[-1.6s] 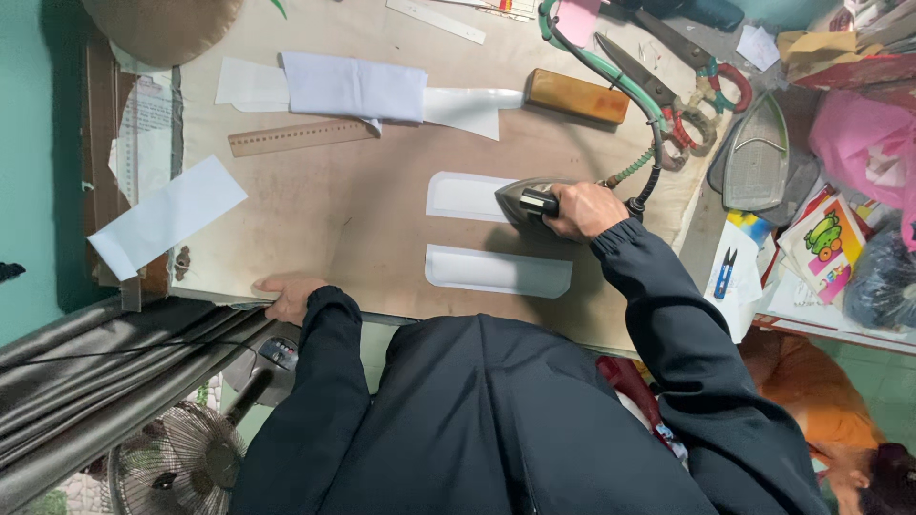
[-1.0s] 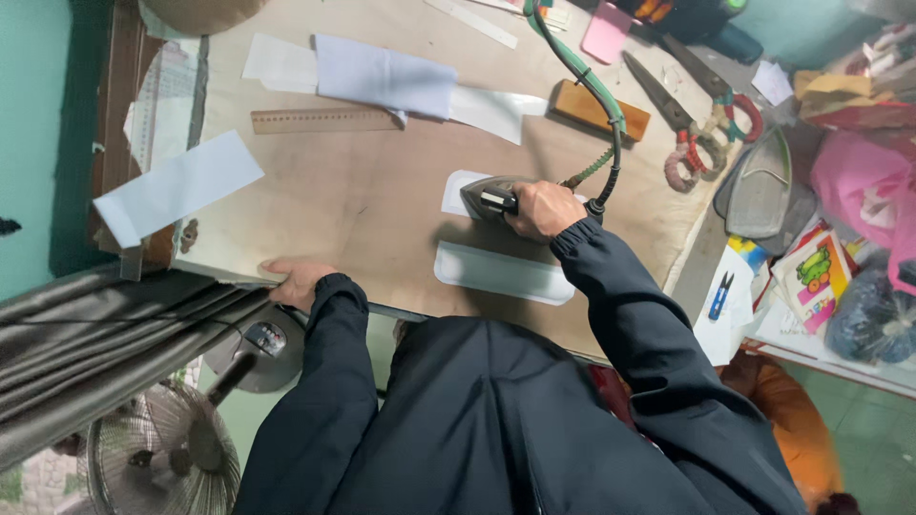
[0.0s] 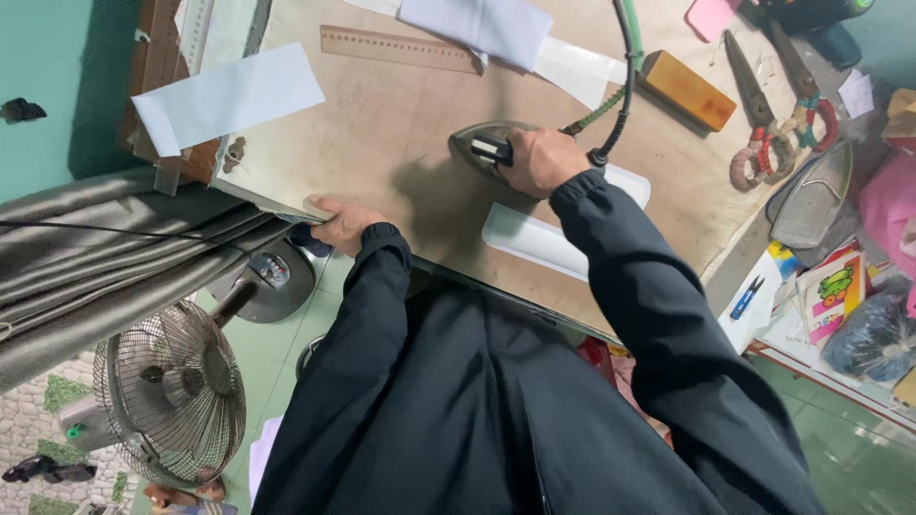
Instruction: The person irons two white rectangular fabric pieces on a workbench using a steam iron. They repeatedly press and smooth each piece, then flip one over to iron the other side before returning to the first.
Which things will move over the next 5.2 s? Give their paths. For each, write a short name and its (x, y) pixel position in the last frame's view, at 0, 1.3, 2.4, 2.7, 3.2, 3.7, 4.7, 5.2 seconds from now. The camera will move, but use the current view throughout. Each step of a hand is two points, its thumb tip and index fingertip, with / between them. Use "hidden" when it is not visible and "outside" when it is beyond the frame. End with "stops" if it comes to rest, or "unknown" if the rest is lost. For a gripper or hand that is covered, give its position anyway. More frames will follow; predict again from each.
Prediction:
steam iron with green hose: (492, 150) (520, 154) (581, 187) (620, 197) (621, 196) (547, 171) (544, 169) (601, 256)
left hand: (318, 201)/(316, 225) (316, 201)/(309, 226) (310, 208)/(310, 223) (309, 224)/(304, 223) (312, 206)/(305, 224) (314, 203)/(318, 225) (317, 201)/(317, 224) (327, 209)/(320, 225)
right hand: (499, 167)/(515, 151) (523, 167)/(542, 155) (585, 201)/(601, 190) (627, 214)/(640, 203) (629, 214)/(640, 200) (555, 185)/(568, 172) (546, 182)/(559, 167) (609, 276)/(621, 258)

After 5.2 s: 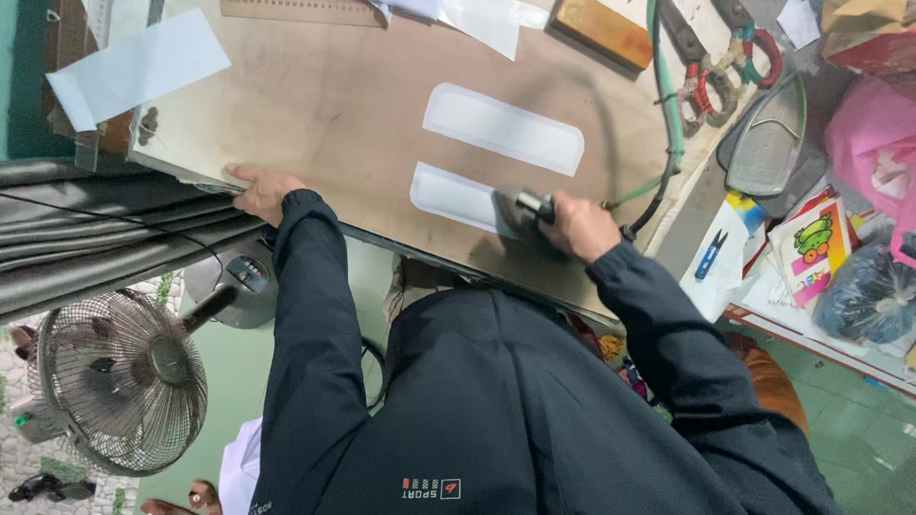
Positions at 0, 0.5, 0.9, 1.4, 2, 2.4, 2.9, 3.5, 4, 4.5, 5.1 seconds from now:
steam iron with green hose: (534, 210) (466, 207) (484, 214) (494, 215) (413, 188) (403, 181) (405, 182) (417, 196) (503, 225) (518, 226) (413, 177)
left hand: (236, 172)/(241, 195) (235, 170)/(247, 198) (236, 174)/(243, 198) (233, 173)/(242, 197) (228, 171)/(239, 195) (220, 177)/(235, 193) (229, 167)/(235, 195) (230, 170)/(241, 198) (235, 170)/(244, 195) (234, 167)/(246, 195) (213, 171)/(235, 197)
right hand: (544, 231)/(556, 211) (473, 228)/(486, 213) (490, 237)/(502, 223) (501, 236)/(512, 224) (418, 204)/(434, 193) (404, 194)/(425, 186) (409, 197)/(428, 186) (418, 211)/(435, 203) (508, 252)/(516, 231) (523, 247)/(536, 233) (417, 192)/(433, 183)

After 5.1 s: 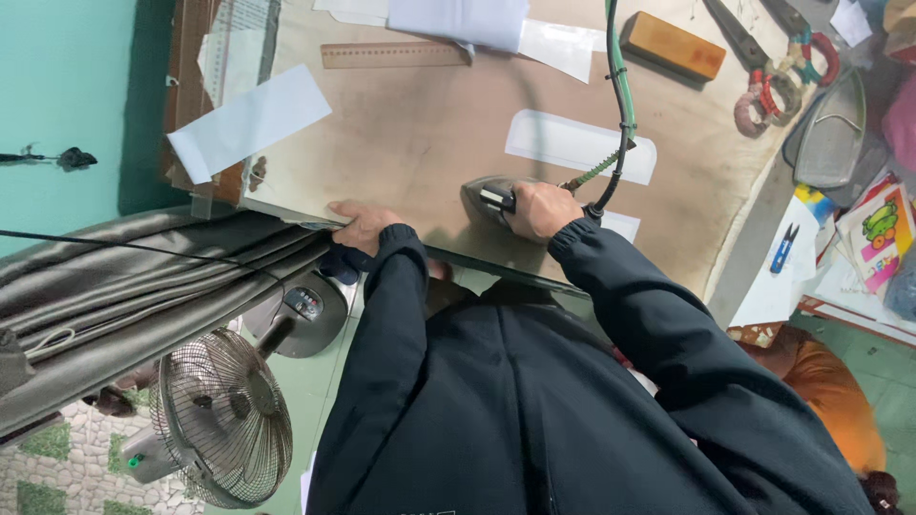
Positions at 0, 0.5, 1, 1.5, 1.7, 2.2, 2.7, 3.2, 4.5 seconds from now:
steam iron with green hose: (502, 200) (500, 196) (542, 223) (606, 235) (610, 227) (628, 222) (819, 148) (823, 131) (852, 144)
white fabric piece with rounded corners: (618, 226) (618, 226) (618, 226) (618, 226) (618, 226) (618, 226) (732, 221) (664, 235) (610, 222)
left hand: (328, 211)/(337, 233) (344, 212)/(340, 219) (334, 208)/(331, 233) (331, 214)/(331, 230) (331, 208)/(323, 236) (335, 216)/(321, 238) (578, 220)/(579, 212) (604, 227)/(603, 226) (495, 197)/(481, 186)
right hand: (509, 215)/(520, 204) (502, 210)/(516, 203) (548, 244)/(558, 232) (623, 254)/(628, 243) (624, 246)/(631, 235) (650, 242)/(659, 233) (831, 138)/(841, 146) (848, 107)/(883, 102) (616, 230)/(619, 233)

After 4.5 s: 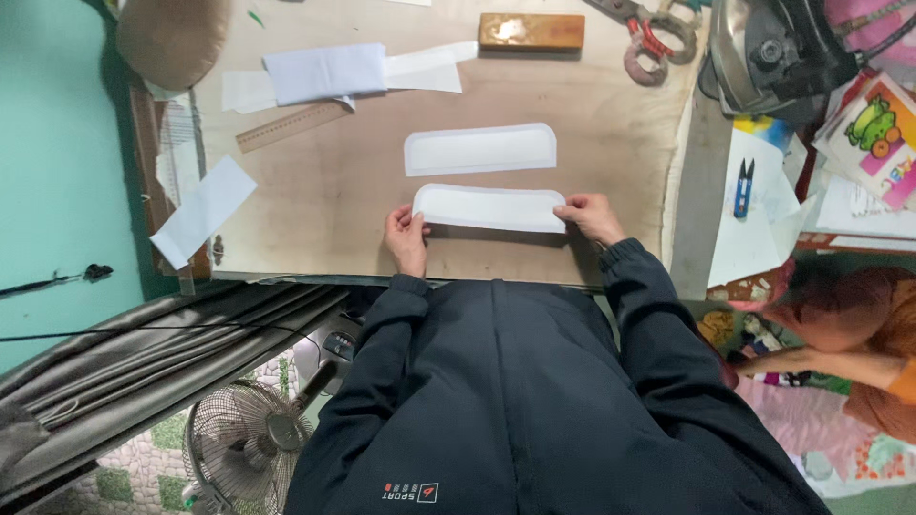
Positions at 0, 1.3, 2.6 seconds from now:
white fabric piece with rounded corners: (479, 149) (515, 111) (519, 150)
left hand: (420, 211)/(407, 205) (487, 87)/(478, 80) (448, 71)/(451, 60)
right hand: (551, 211)/(558, 213) (548, 168)/(547, 157) (685, 105)/(683, 111)

